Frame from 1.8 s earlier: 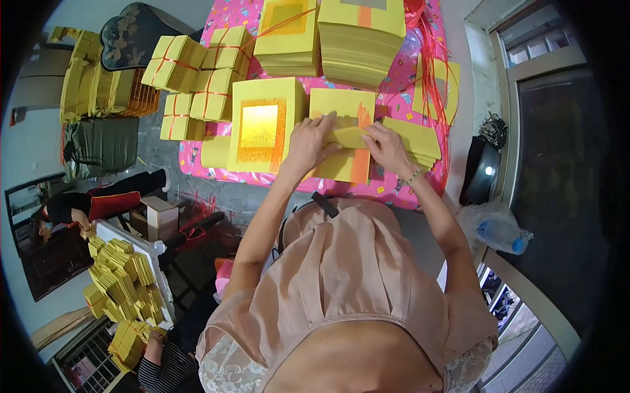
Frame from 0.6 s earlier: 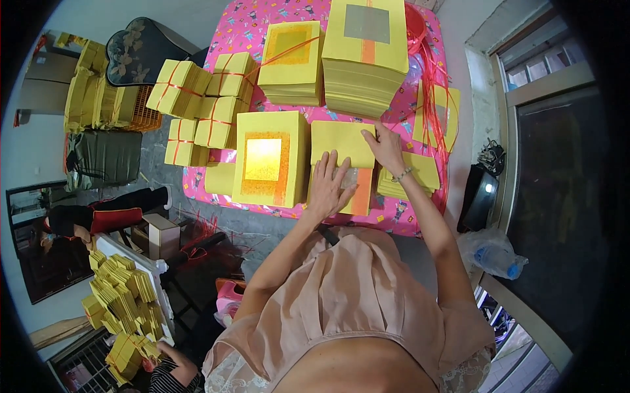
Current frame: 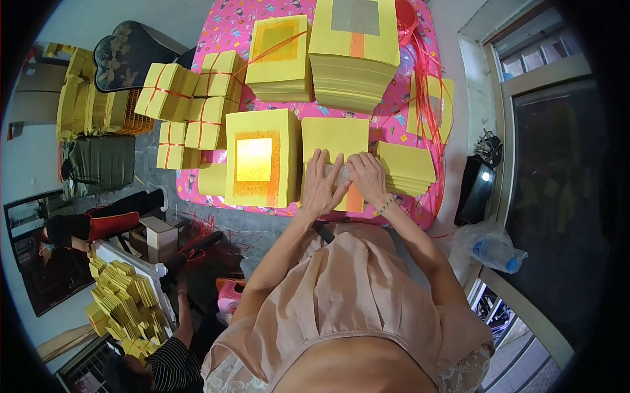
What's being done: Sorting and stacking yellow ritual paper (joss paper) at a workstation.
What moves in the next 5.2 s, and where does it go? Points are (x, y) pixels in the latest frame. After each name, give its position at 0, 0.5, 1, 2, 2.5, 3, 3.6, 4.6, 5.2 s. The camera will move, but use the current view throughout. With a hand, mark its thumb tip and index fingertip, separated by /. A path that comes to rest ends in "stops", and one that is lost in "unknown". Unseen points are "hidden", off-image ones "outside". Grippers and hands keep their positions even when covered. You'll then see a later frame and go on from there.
folded yellow joss paper sheet: (335, 140) (336, 139) (335, 139) (335, 137) (366, 130) (402, 160) (398, 162) (402, 168) (396, 170)
small stack of folded yellow joss paper: (407, 169) (407, 169) (407, 169) (407, 169) (407, 169) (398, 170) (396, 171) stops
left hand: (349, 184)/(341, 156) (350, 183)/(342, 155) (342, 188)/(325, 158) (329, 165)/(308, 144) (339, 140)/(317, 116) (387, 165)/(377, 140) (380, 173)/(370, 143) (387, 164)/(397, 142) (391, 172)/(399, 146)
right hand: (348, 165)/(352, 163) (346, 162)/(350, 159) (340, 161)/(347, 158) (343, 160)/(344, 151) (381, 147)/(391, 133) (416, 171)/(425, 160) (410, 175)/(423, 165) (380, 174)/(388, 172) (409, 185)/(431, 191)

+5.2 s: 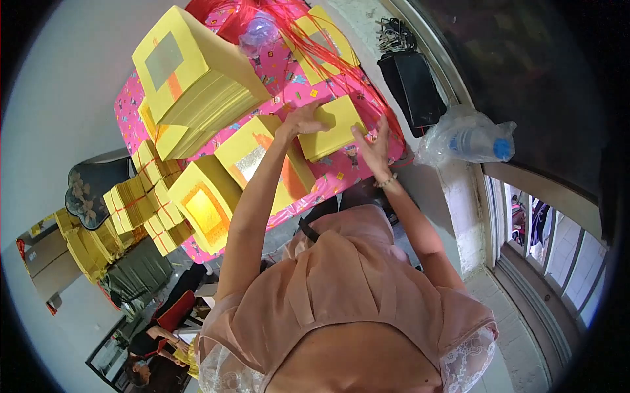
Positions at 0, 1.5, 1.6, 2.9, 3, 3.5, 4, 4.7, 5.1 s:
folded yellow joss paper sheet: (331, 126) (330, 122) (331, 122) (331, 119) (325, 121) (308, 134) stops
small stack of folded yellow joss paper: (329, 131) (332, 127) (333, 127) (333, 126) (327, 128) (305, 148) stops
left hand: (329, 131)/(325, 100) (326, 132)/(308, 130) (327, 131)/(307, 130) (349, 156)/(331, 156) (343, 171)/(334, 159) (232, 235)/(203, 240) (242, 231)/(207, 225) (247, 231)/(228, 220) (245, 232)/(229, 221)
right hand: (357, 129)/(385, 118) (348, 123)/(348, 112) (349, 122)/(351, 110) (341, 126)/(334, 101) (339, 122)/(333, 98) (260, 212)/(245, 191) (254, 226)/(240, 205) (203, 158)/(199, 145) (217, 190)/(211, 179)

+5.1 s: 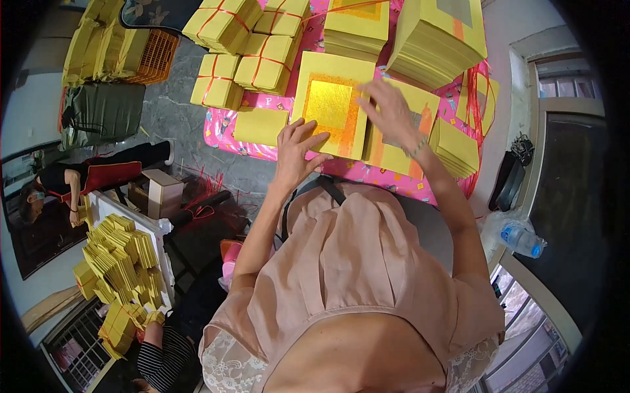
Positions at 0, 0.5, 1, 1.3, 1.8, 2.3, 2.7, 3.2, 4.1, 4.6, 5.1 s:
left hand: (327, 158)/(326, 135) (329, 157)/(328, 138) (328, 153)/(327, 141) (326, 148)/(326, 141) (321, 146)/(329, 136) (333, 158)/(336, 142) (333, 157)/(334, 140) (334, 161)/(335, 140) (326, 141)/(327, 131) (324, 137)/(325, 129) (337, 167)/(340, 152)
right hand: (358, 104)/(361, 90) (352, 157)/(355, 150) (351, 147)/(355, 147) (360, 154)/(365, 138) (363, 149)/(361, 137) (364, 150)/(361, 139) (364, 148)/(361, 139) (360, 142)/(359, 138) (355, 161)/(364, 151) (351, 142)/(358, 143) (363, 112)/(370, 108)

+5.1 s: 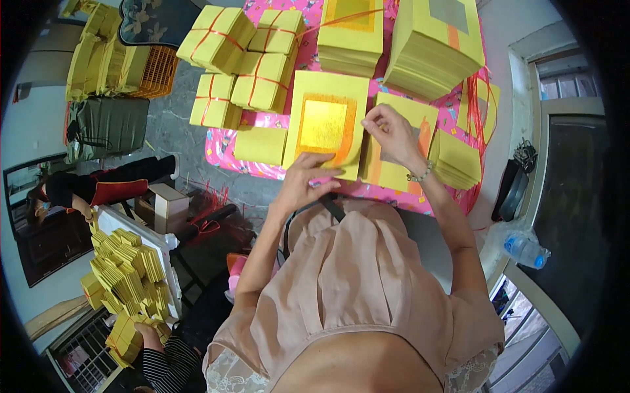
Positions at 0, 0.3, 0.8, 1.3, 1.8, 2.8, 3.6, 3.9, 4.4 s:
thick stack of gold-foil joss paper: (325, 124) (325, 124) (325, 124) (325, 124) (325, 124) (327, 124) (332, 119) (338, 116) (340, 119)
left hand: (335, 185)/(338, 170) (334, 175)/(332, 157) (338, 178)/(329, 151) (340, 183)/(329, 157) (340, 180)/(330, 154) (293, 191)/(291, 179) (282, 145)/(291, 140) (298, 122)/(311, 133) (308, 118)/(323, 124)
right hand: (359, 128)/(366, 124) (358, 95)/(365, 76) (361, 111)/(358, 98) (363, 116)/(359, 107) (362, 109)/(364, 92) (350, 160)/(346, 143) (352, 156)/(351, 128) (347, 139)/(372, 113) (347, 145)/(375, 120)

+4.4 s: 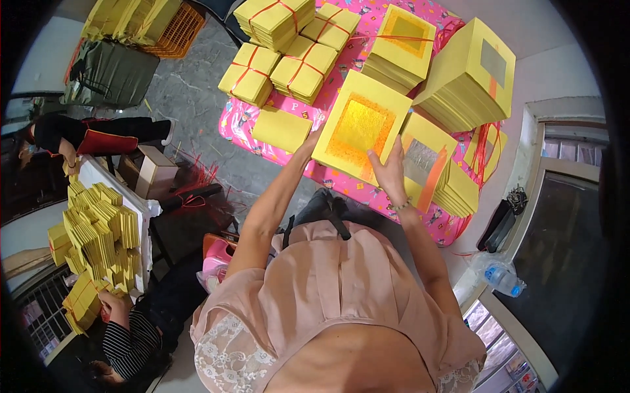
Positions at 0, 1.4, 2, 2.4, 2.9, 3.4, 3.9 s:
thick stack of gold-foil joss paper: (361, 127) (341, 161) (334, 179) (291, 157) (320, 148) (321, 157) (323, 160)
left hand: (327, 118)/(339, 127) (305, 156)/(320, 157) (300, 176)/(315, 173) (289, 175)/(306, 162) (306, 165)/(325, 156) (251, 144)/(260, 141) (282, 136)/(289, 138)
right hand: (368, 153)/(398, 136) (357, 185)/(374, 155) (356, 195)/(369, 159) (316, 155)/(305, 116) (350, 130)/(347, 93) (350, 199)/(340, 199) (352, 173)/(335, 164)

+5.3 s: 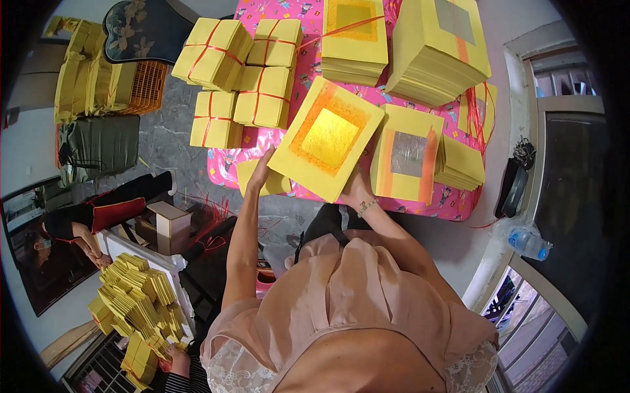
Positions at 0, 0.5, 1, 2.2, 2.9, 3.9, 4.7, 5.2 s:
thick stack of gold-foil joss paper: (328, 139) (327, 137) (338, 139) stops
left hand: (273, 145)/(284, 146) (283, 134)/(297, 135) (301, 147)/(308, 140) (331, 189)/(328, 167) (335, 178)/(333, 170) (341, 185)/(337, 168) (330, 180)/(333, 150) (333, 184)/(312, 142)
right hand: (351, 154)/(330, 155) (351, 167)/(342, 164) (360, 180)/(355, 176) (371, 189)/(376, 170) (370, 170)/(373, 168) (370, 171)/(370, 169) (376, 150)/(387, 118) (374, 137)/(380, 112)

